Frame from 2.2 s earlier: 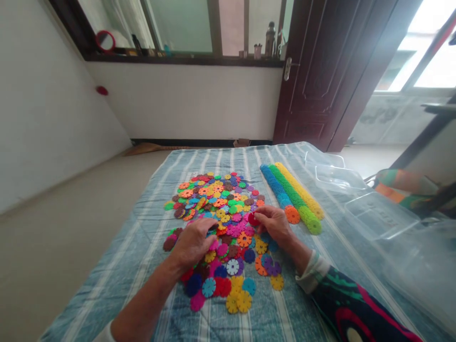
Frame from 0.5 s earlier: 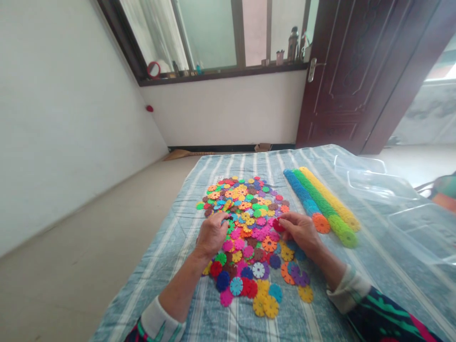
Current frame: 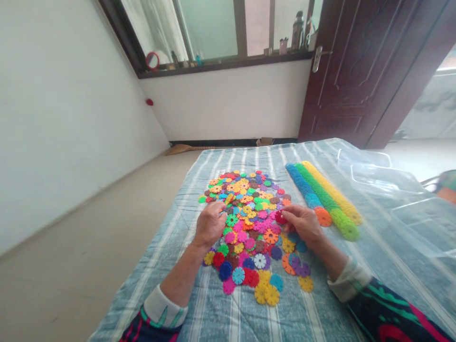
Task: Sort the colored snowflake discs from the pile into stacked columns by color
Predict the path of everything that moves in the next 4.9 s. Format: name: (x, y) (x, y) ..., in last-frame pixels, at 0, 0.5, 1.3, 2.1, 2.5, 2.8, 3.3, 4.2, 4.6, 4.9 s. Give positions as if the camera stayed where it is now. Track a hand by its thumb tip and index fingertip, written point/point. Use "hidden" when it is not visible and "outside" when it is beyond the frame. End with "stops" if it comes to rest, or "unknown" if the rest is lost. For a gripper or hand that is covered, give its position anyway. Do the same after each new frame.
left hand: (224, 214)/(228, 210) (242, 230)/(251, 223) (255, 238)/(264, 227) (256, 252)/(265, 240) (249, 238)/(254, 231) (259, 244)/(258, 233) (239, 223)/(236, 213) (258, 232)/(252, 221) (247, 208)/(239, 197) (264, 222)/(258, 205)

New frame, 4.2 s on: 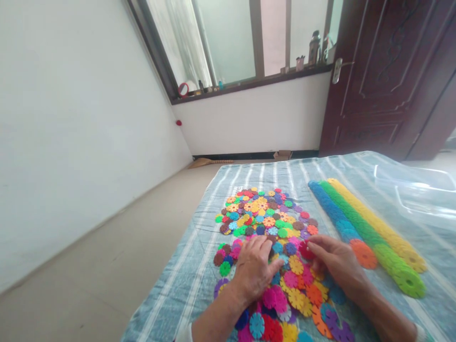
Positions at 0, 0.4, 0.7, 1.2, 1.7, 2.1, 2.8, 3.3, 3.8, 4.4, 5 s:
left hand: (281, 262)/(273, 246) (267, 230)/(259, 216) (288, 250)/(280, 227) (286, 254)/(291, 248) (274, 242)/(278, 245) (252, 224)/(244, 215) (264, 220)/(256, 215) (283, 234)/(284, 226) (261, 215)/(262, 209) (242, 201)/(246, 200) (243, 205)/(251, 201)

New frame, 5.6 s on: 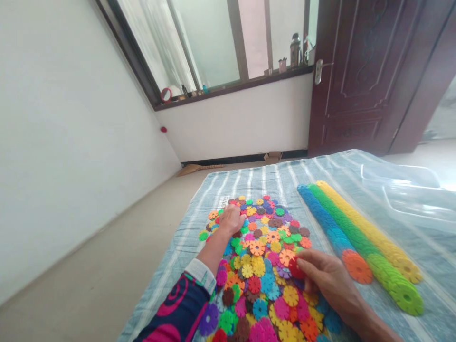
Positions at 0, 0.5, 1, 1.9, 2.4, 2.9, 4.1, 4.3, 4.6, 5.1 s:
red snowflake disc: (296, 267) (298, 264) (299, 263) (297, 271) (423, 261) (412, 260) (404, 253) (406, 255) (408, 259) (426, 275)
red snowflake disc: (241, 213) (236, 214) (244, 233) (275, 258) (276, 256) (277, 258) (277, 256) (278, 257) (278, 258) (297, 280)
left hand: (244, 216)/(240, 216) (235, 218)/(232, 223) (243, 237)/(240, 239) (274, 262)/(268, 257) (275, 261)/(268, 253) (276, 263)/(270, 254) (278, 262)/(269, 253) (279, 263)/(270, 254) (279, 263)/(271, 254) (291, 279)/(291, 272)
right hand: (295, 260)/(294, 266) (296, 257)/(294, 262) (296, 255)/(293, 257) (296, 260)/(292, 260) (430, 259)/(408, 252) (419, 262)/(394, 243) (412, 264)/(392, 240) (411, 265)/(393, 243) (420, 263)/(401, 245) (322, 287)/(314, 274)

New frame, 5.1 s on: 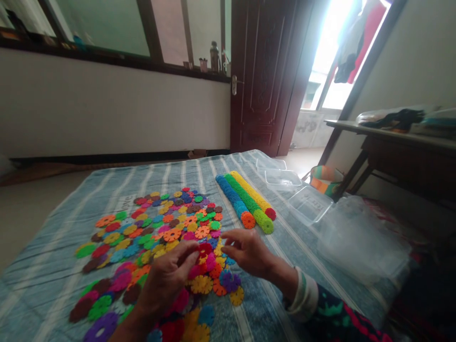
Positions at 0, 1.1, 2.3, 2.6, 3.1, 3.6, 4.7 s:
red snowflake disc: (204, 251) (271, 213) (272, 213) (271, 214) (272, 218) (272, 223) (272, 223)
left hand: (200, 253)/(202, 250) (216, 264)/(217, 267) (215, 264)/(218, 266) (214, 263)/(217, 268) (211, 265)/(215, 269) (197, 265)/(203, 258) (185, 255)/(197, 247)
right hand: (224, 248)/(219, 242) (279, 216)/(269, 213) (276, 220)/(270, 213) (277, 218)/(272, 211) (260, 223)/(257, 227) (236, 261)/(237, 271) (239, 261)/(235, 265)

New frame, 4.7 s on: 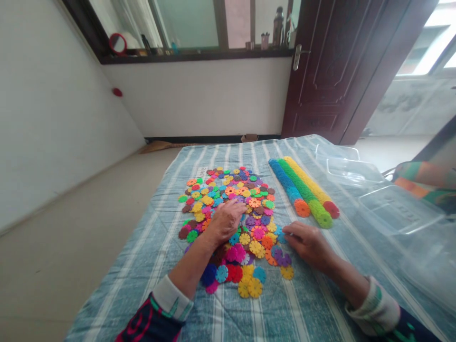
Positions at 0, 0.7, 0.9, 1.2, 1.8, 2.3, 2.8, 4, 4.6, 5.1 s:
left hand: (240, 216)/(249, 213) (217, 211)/(223, 207) (216, 219)/(224, 212) (212, 214)/(221, 208) (217, 215)/(222, 209) (243, 239)/(249, 231) (239, 229)/(242, 222) (238, 217)/(242, 216) (255, 216)/(260, 212) (240, 205)/(243, 202)

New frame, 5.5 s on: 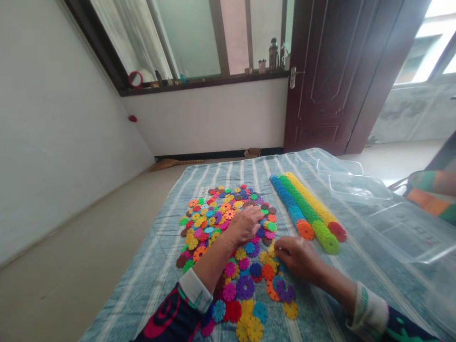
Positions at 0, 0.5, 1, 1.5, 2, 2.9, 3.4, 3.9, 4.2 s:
red snowflake disc: hidden hidden hidden hidden hidden (245, 201) (266, 227) (308, 227) (346, 230)
left hand: (257, 226)/(264, 218) (243, 242)/(251, 235) (256, 256)/(259, 254) (263, 219)/(258, 208) (254, 213)/(253, 208) (245, 203)/(242, 201) (261, 228)/(257, 230) (278, 239)/(276, 247) (273, 241)/(270, 251)
right hand: (279, 250)/(279, 259) (275, 249)/(278, 259) (275, 250)/(278, 261) (275, 250)/(277, 260) (275, 250)/(277, 260) (274, 249)/(277, 260) (279, 236)/(274, 234) (317, 228)/(317, 239) (354, 228)/(352, 238)

